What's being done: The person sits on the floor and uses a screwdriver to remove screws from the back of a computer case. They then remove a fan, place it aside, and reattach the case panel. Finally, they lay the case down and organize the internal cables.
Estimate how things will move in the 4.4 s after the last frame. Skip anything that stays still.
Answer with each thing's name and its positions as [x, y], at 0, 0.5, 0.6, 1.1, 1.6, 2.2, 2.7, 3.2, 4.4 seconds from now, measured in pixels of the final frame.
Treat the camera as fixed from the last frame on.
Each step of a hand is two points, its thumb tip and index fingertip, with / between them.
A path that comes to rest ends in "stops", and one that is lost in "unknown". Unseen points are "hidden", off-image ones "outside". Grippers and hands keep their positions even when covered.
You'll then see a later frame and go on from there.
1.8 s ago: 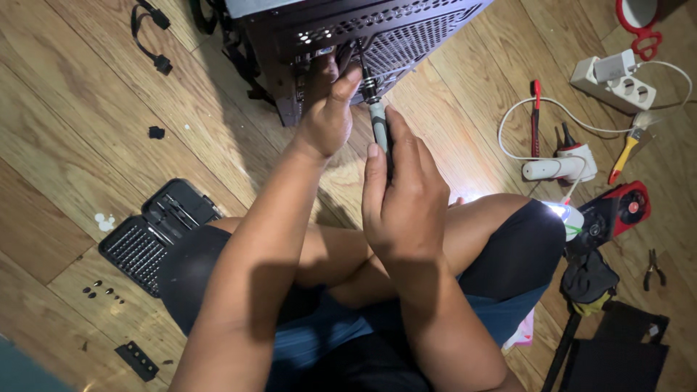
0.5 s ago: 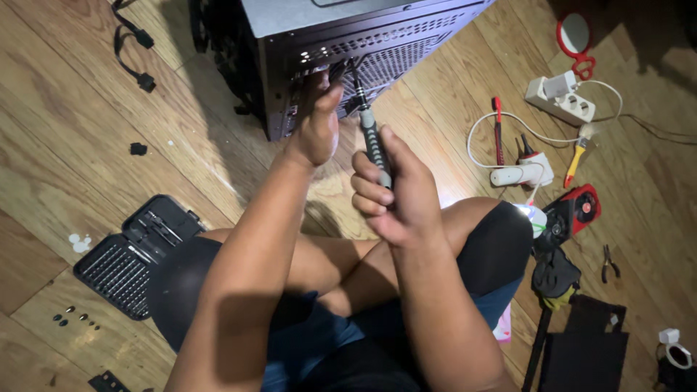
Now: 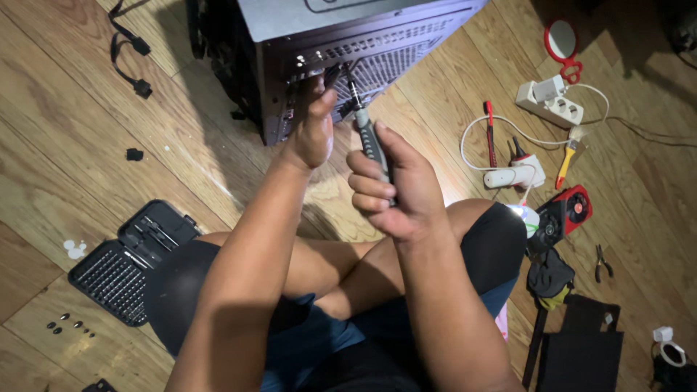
gray and black screwdriver: [364, 123] [365, 122] [363, 123] [361, 120] [368, 151] [391, 153] [389, 170] [385, 173] [397, 225]
left hand: [331, 92]/[348, 55] [328, 90]/[335, 45] [323, 97]/[332, 46] [332, 95]/[347, 52] [332, 96]/[332, 45] [322, 148]/[295, 89] [311, 141]/[287, 102] [317, 153]/[308, 137] [354, 191]/[362, 190]
right hand: [373, 128]/[359, 128] [387, 117]/[362, 127] [385, 118]/[378, 122] [378, 124]/[346, 117] [373, 162]/[358, 153] [393, 158]/[398, 156] [394, 177]/[394, 174] [391, 178]/[394, 178] [400, 239]/[402, 214]

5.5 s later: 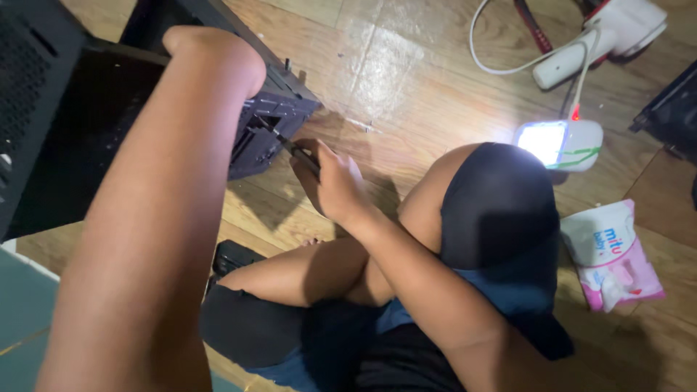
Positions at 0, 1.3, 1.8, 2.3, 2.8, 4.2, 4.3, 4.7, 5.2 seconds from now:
gray and black screwdriver: [296, 152] [284, 145] [281, 144] [283, 141] [281, 141] [280, 136] [276, 132] [279, 131] [282, 138]
left hand: [244, 84]/[233, 74] [244, 95]/[243, 86] [242, 96]/[241, 87] [240, 97]/[242, 94] [238, 100]/[240, 99] [241, 99]/[243, 98] stops
right hand: [295, 163]/[298, 149] [287, 162]/[287, 137] [286, 161]/[286, 135] [282, 158]/[288, 134] [286, 142]/[292, 141] [277, 146]/[291, 141] [285, 147]/[292, 136] [282, 131]/[279, 138] [278, 129]/[275, 144]

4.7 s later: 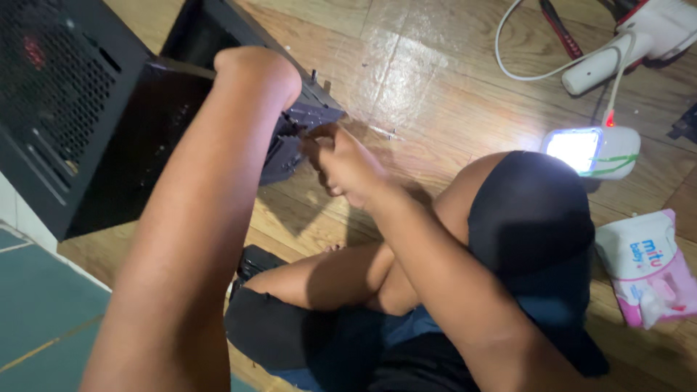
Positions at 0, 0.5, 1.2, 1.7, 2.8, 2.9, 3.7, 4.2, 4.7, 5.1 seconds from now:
gray and black screwdriver: [305, 135] [308, 142] [303, 133] [298, 127] [300, 132] [300, 132] [299, 135] [316, 149] [385, 161] [378, 150]
left hand: [272, 104]/[274, 102] [270, 104]/[271, 98] [267, 102]/[269, 97] [272, 102]/[271, 95] [277, 103]/[270, 94] [278, 103]/[271, 94] [282, 103]/[270, 93] [288, 81]/[273, 67] [396, 122]/[384, 113] [377, 117]/[374, 118]
right hand: [307, 135]/[304, 142] [304, 133]/[301, 147] [304, 138]/[304, 140] [299, 134]/[307, 138] [314, 153]/[311, 123] [313, 153]/[311, 125] [297, 136]/[296, 136] [315, 149]/[311, 149] [380, 167]/[380, 160] [370, 167]/[371, 163]

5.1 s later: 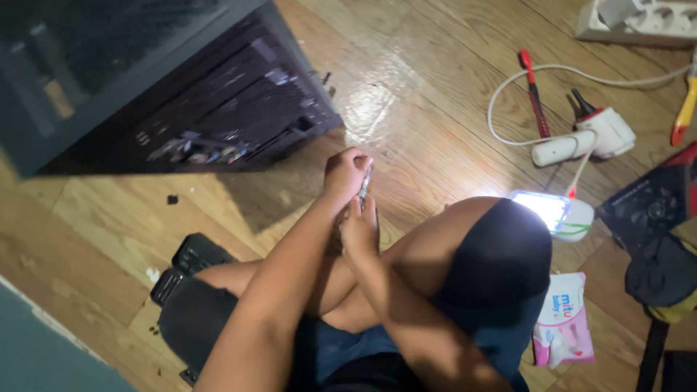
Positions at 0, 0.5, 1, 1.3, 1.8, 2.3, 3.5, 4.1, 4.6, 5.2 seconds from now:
gray and black screwdriver: [364, 187] [323, 236] [320, 260] [325, 264] [323, 270] [319, 268] [282, 203] [280, 190] [275, 189] [281, 177]
left hand: [370, 158]/[365, 158] [295, 203]/[299, 195] [300, 222]/[306, 211] [301, 226]/[307, 215] [300, 229]/[306, 219] [296, 236]/[296, 220] [234, 162]/[249, 148] [255, 157]/[247, 134] [260, 153]/[244, 132] [260, 151]/[249, 129]
right hand: [353, 200]/[352, 197] [323, 251]/[320, 218] [323, 277]/[316, 244] [326, 278]/[316, 245] [327, 283]/[316, 252] [326, 284]/[314, 254] [283, 218]/[288, 198] [277, 201]/[283, 182] [273, 200]/[278, 181] [282, 189]/[291, 174]

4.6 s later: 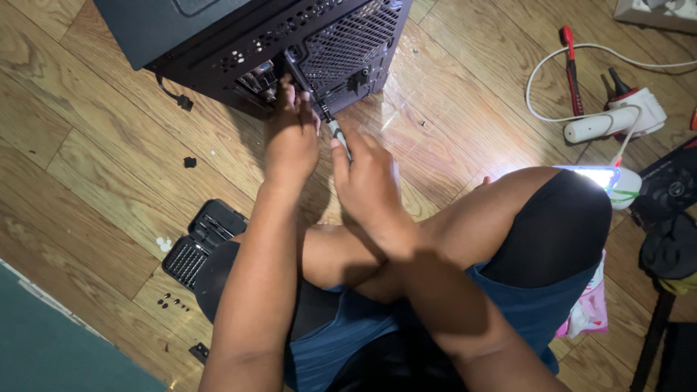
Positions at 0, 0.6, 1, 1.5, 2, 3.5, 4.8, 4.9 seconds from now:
gray and black screwdriver: [337, 132] [338, 123] [335, 128] [338, 124] [336, 124] [394, 143] [395, 181] [398, 178]
left hand: [308, 98]/[288, 75] [307, 96]/[295, 72] [308, 104]/[295, 77] [303, 99]/[292, 68] [301, 101]/[294, 72] [317, 120]/[276, 84] [356, 135]/[372, 137] [352, 138]/[368, 132]
right hand: [335, 143]/[339, 124] [340, 135]/[348, 121] [338, 124]/[336, 131] [341, 119]/[340, 125] [337, 122]/[342, 118] [392, 145]/[383, 140] [392, 195]/[384, 179] [398, 193]/[389, 177]

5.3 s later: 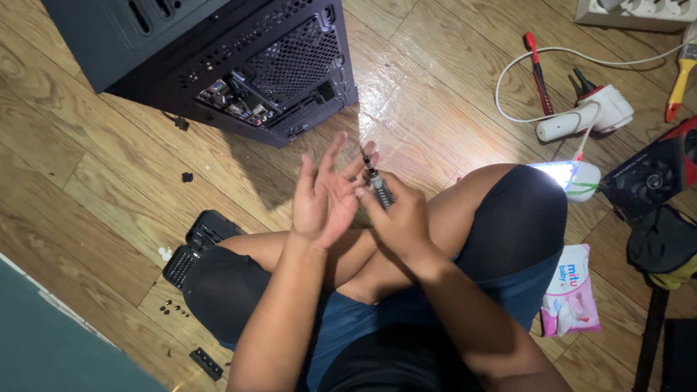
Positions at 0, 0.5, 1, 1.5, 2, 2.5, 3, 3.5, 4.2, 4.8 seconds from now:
gray and black screwdriver: [378, 185] [385, 183] [384, 180] [367, 196] [367, 196] [371, 194] [412, 100] [413, 95] [408, 92] [405, 86]
left hand: [305, 154]/[347, 133] [357, 184]/[363, 157] [356, 183]/[362, 179] [331, 171]/[338, 171] [327, 168]/[335, 168] [333, 164]/[339, 162] unknown
right hand: [362, 192]/[368, 183] [367, 190]/[366, 188] [380, 189]/[367, 194] [367, 204]/[366, 193] [366, 204]/[368, 188] [369, 201]/[371, 183] [410, 115]/[419, 88] [407, 104]/[416, 76] [401, 105]/[417, 73] [403, 108]/[413, 85]

